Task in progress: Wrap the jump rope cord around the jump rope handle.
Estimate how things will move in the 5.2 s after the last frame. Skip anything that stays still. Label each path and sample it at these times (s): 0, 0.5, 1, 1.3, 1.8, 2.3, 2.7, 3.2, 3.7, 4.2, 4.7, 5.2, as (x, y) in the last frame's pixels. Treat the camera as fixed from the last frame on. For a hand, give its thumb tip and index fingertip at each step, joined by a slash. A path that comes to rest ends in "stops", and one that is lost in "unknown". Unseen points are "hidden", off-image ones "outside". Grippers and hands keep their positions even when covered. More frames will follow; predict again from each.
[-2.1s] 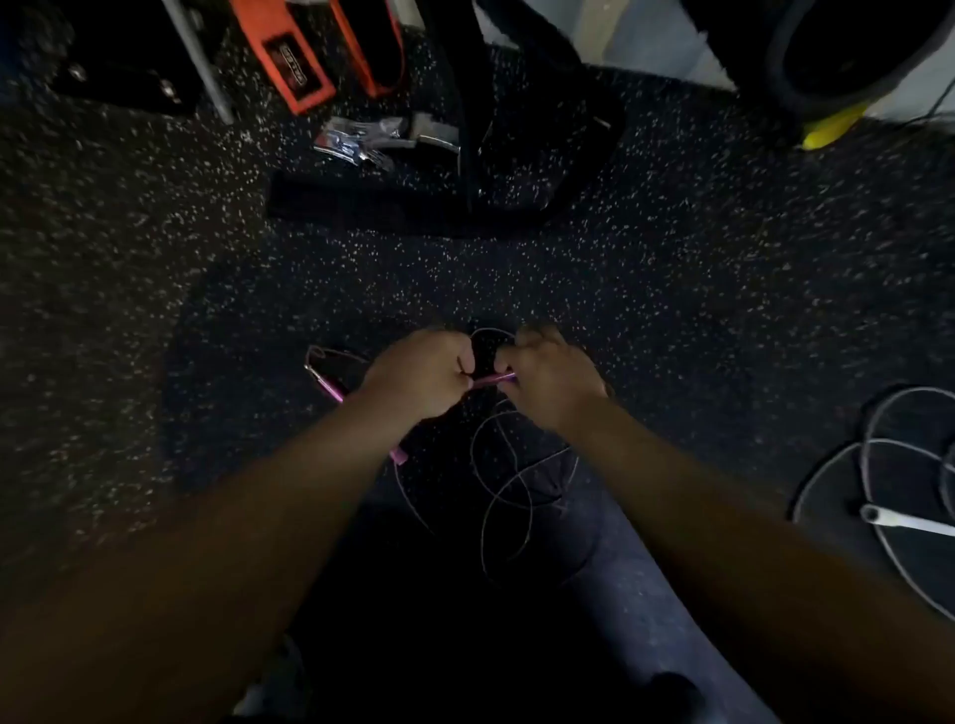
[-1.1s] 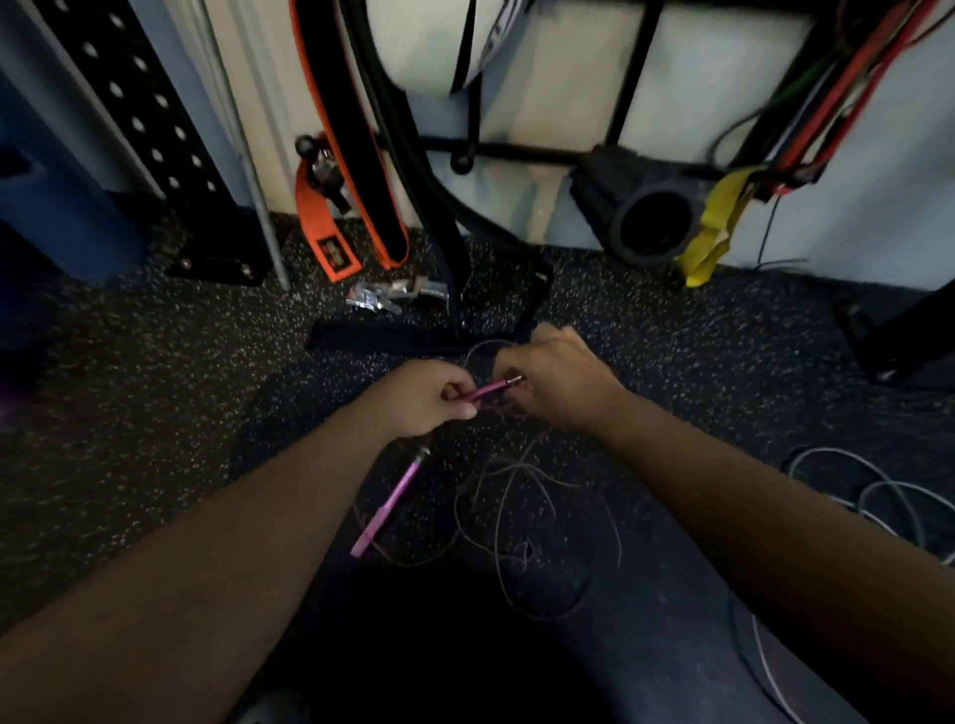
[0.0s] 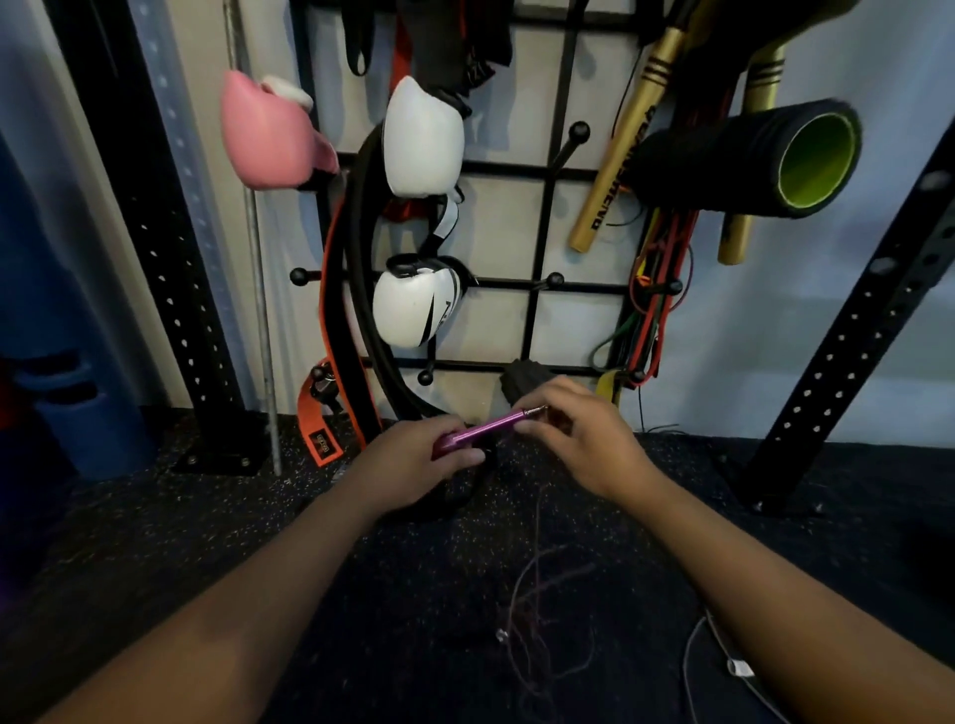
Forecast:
pink-handled jump rope: (477, 431) (467, 376) (463, 347) (439, 380) (456, 361) (449, 352) (460, 344) (435, 331) (449, 354) (437, 346) (422, 330) (442, 346)
left hand: (483, 450)/(469, 453) (488, 384)/(487, 399) (491, 342)/(492, 379) (479, 323)/(504, 349) (486, 350)/(499, 384) (483, 340)/(498, 369) (492, 337)/(490, 383) (465, 324)/(482, 335) (487, 344)/(506, 374) (478, 329)/(492, 373) (450, 319)/(472, 321) (486, 338)/(500, 371)
right hand: (519, 425)/(511, 411) (513, 348)/(511, 342) (521, 344)/(507, 360) (506, 347)/(493, 361) (491, 370)/(497, 381) (502, 335)/(507, 348) (510, 322)/(526, 351) (465, 385)/(451, 402) (512, 327)/(516, 338) (514, 321)/(504, 332) (460, 390)/(439, 398) (515, 322)/(514, 331)

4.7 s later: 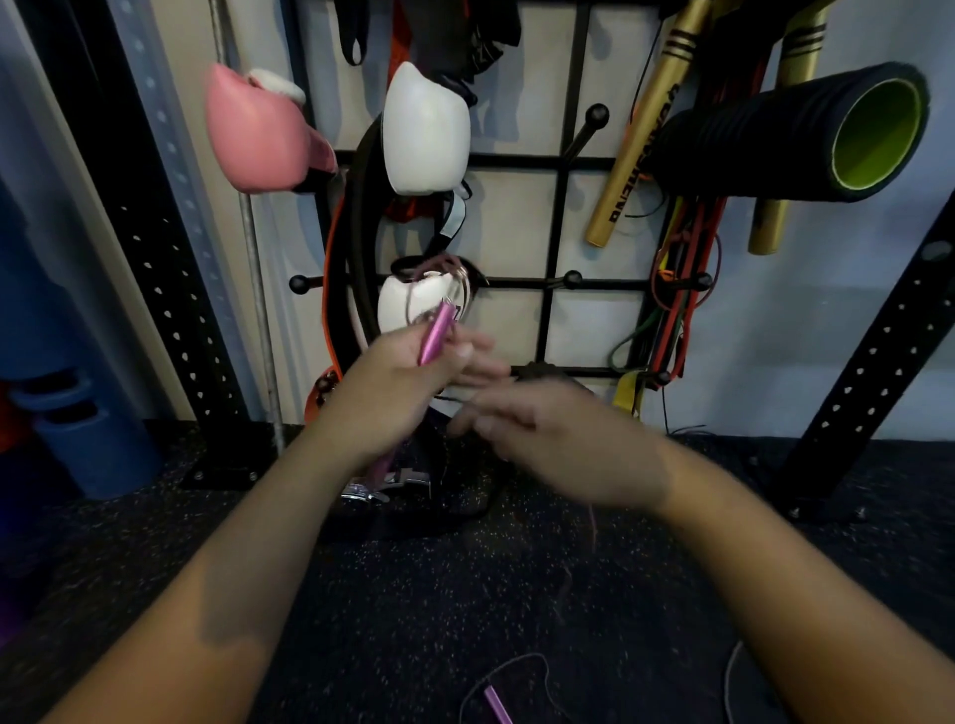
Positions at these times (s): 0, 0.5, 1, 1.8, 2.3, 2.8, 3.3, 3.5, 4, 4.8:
pink-handled jump rope: (430, 351) (454, 369) (456, 369) (473, 383) (468, 372) (457, 370) (433, 399) (406, 365) (455, 376) (422, 394)
left hand: (463, 336)/(487, 337) (507, 360)/(524, 398) (508, 352)/(529, 398) (500, 377)/(512, 408) (524, 366)/(542, 411) (520, 356)/(539, 404) (489, 309)/(532, 339) (425, 276)/(472, 267) (518, 371)/(514, 415) (493, 319)/(517, 368)
right hand: (477, 420)/(453, 429) (539, 338)/(538, 347) (553, 326)/(527, 311) (502, 427)/(503, 443) (558, 337)/(567, 352) (564, 322)/(551, 333) (540, 342)/(524, 352) (472, 439)/(453, 451) (532, 364)/(530, 371) (561, 317)/(539, 333)

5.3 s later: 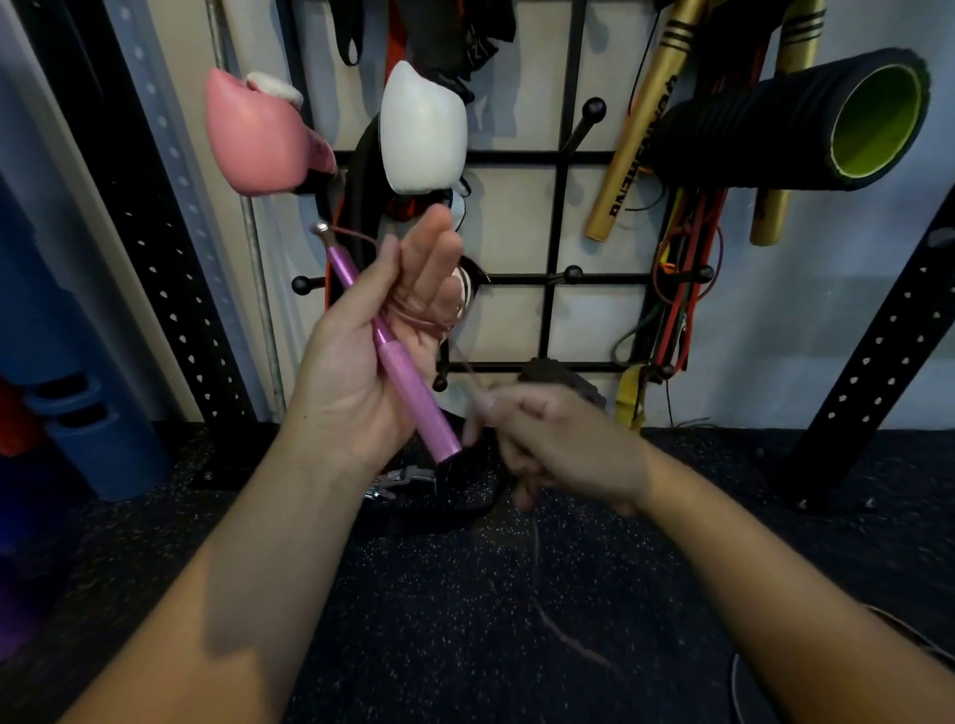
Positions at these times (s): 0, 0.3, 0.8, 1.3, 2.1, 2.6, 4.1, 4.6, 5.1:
pink-handled jump rope: (391, 346) (458, 371) (437, 364) (426, 370) (384, 385) (447, 373) (405, 383) (449, 380) (449, 375)
left hand: (406, 251)/(455, 235) (497, 364)/(498, 409) (493, 363)/(492, 415) (489, 380)/(467, 426) (432, 306)/(451, 326) (468, 364)/(479, 384) (461, 286)/(469, 321) (514, 369)/(511, 438) (518, 352)/(533, 410)
right hand: (473, 403)/(462, 444) (497, 405)/(493, 415) (534, 367)/(533, 367) (555, 384)/(571, 360) (554, 366)/(539, 378) (498, 403)/(497, 410) (549, 334)/(547, 359) (534, 388)/(525, 401) (577, 319)/(574, 326)

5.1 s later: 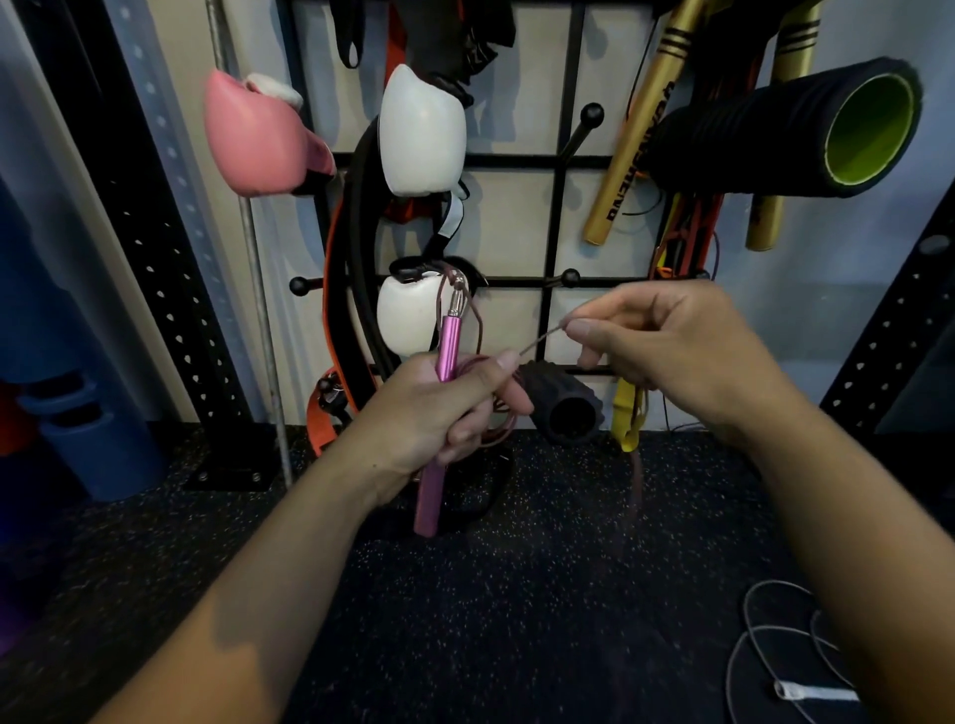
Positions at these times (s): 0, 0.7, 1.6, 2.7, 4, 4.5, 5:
pink-handled jump rope: (446, 376) (434, 366) (427, 374) (464, 367) (432, 372) (414, 357) (447, 369)
left hand: (514, 355)/(529, 412) (514, 335)/(513, 405) (477, 283)/(506, 344) (505, 360)/(509, 395) (493, 288)/(527, 334) (431, 286)/(466, 287) (523, 364)/(512, 421)
right hand: (573, 322)/(570, 329) (586, 290)/(588, 292) (561, 297)/(563, 303) (532, 361)/(537, 374) (566, 310)/(546, 322) (466, 439)/(445, 444) (526, 367)/(530, 374)

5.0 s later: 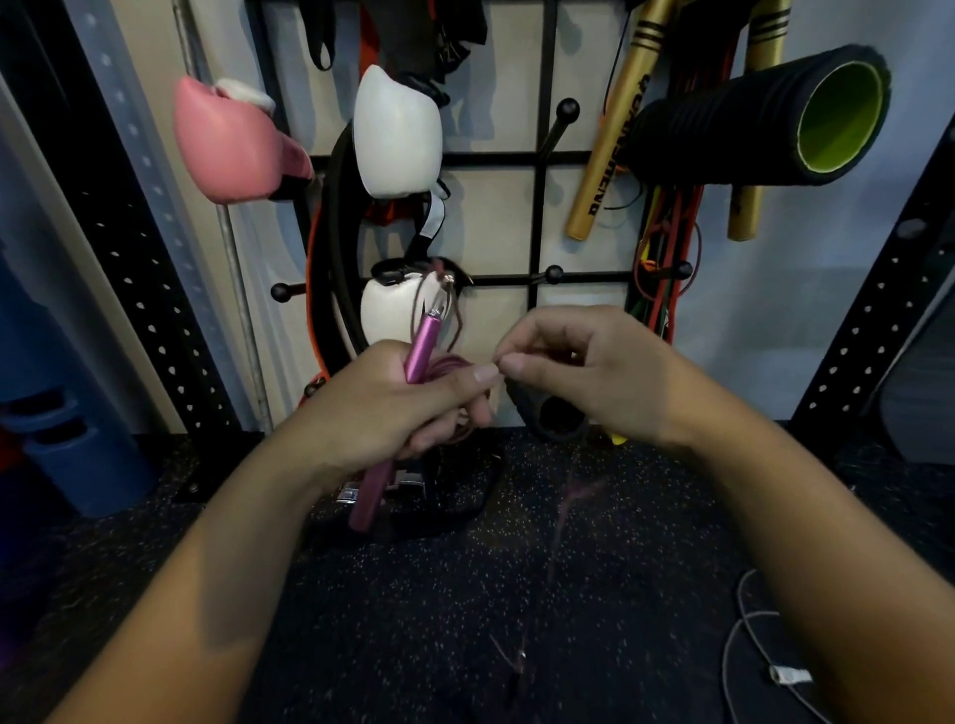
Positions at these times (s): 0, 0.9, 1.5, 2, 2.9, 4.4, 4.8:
pink-handled jump rope: (421, 373) (404, 372) (428, 377) (419, 378) (435, 392) (411, 380) (406, 408)
left hand: (496, 365)/(488, 423) (436, 280)/(473, 311) (463, 365)/(471, 397) (489, 355)/(495, 412) (482, 316)/(505, 369) (475, 330)/(490, 380) (469, 348)/(467, 403)
right hand: (501, 368)/(506, 374) (526, 326)/(525, 336) (481, 433)/(466, 430) (523, 339)/(521, 345) (543, 323)/(545, 325) (543, 350)/(510, 345) (520, 324)/(511, 361)

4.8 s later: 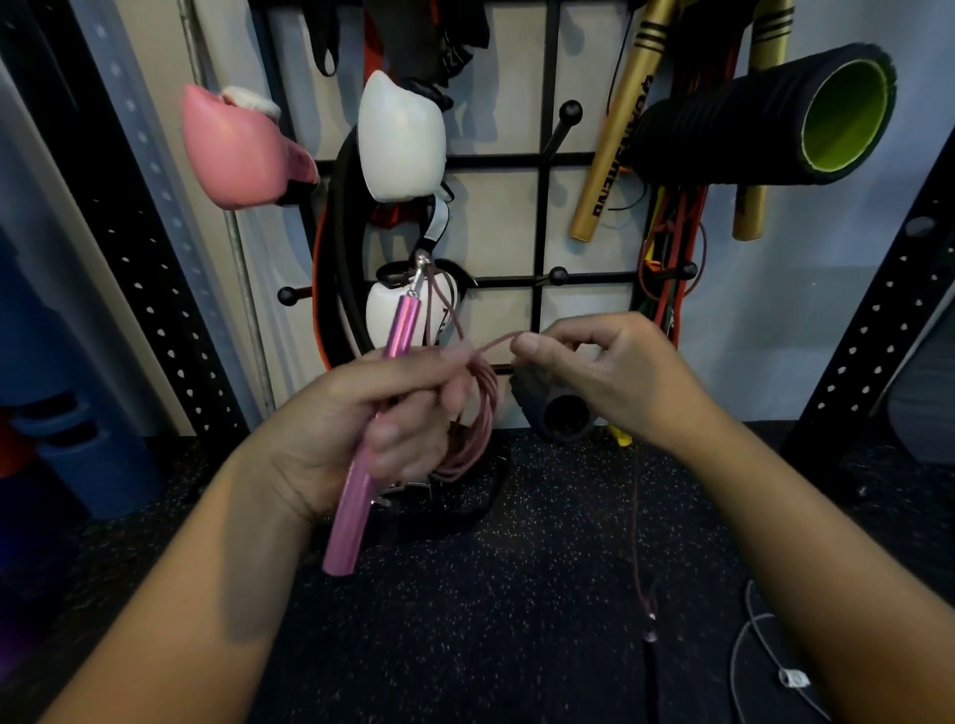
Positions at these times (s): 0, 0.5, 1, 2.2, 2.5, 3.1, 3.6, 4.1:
pink-handled jump rope: (410, 411) (359, 350) (444, 381) (396, 346) (434, 371) (450, 400) (429, 393) (456, 416)
left hand: (472, 352)/(471, 405) (377, 276)/(407, 275) (506, 394)/(474, 437) (394, 260)/(442, 251) (467, 364)/(476, 390) (510, 413)/(491, 451) (483, 396)/(469, 427) (468, 344)/(476, 388)
right hand: (522, 327)/(514, 363) (458, 436)/(451, 466) (492, 384)/(505, 384) (481, 434)/(498, 483) (481, 438)/(465, 453) (497, 416)/(500, 421) (486, 400)/(485, 396) (499, 386)/(465, 384)

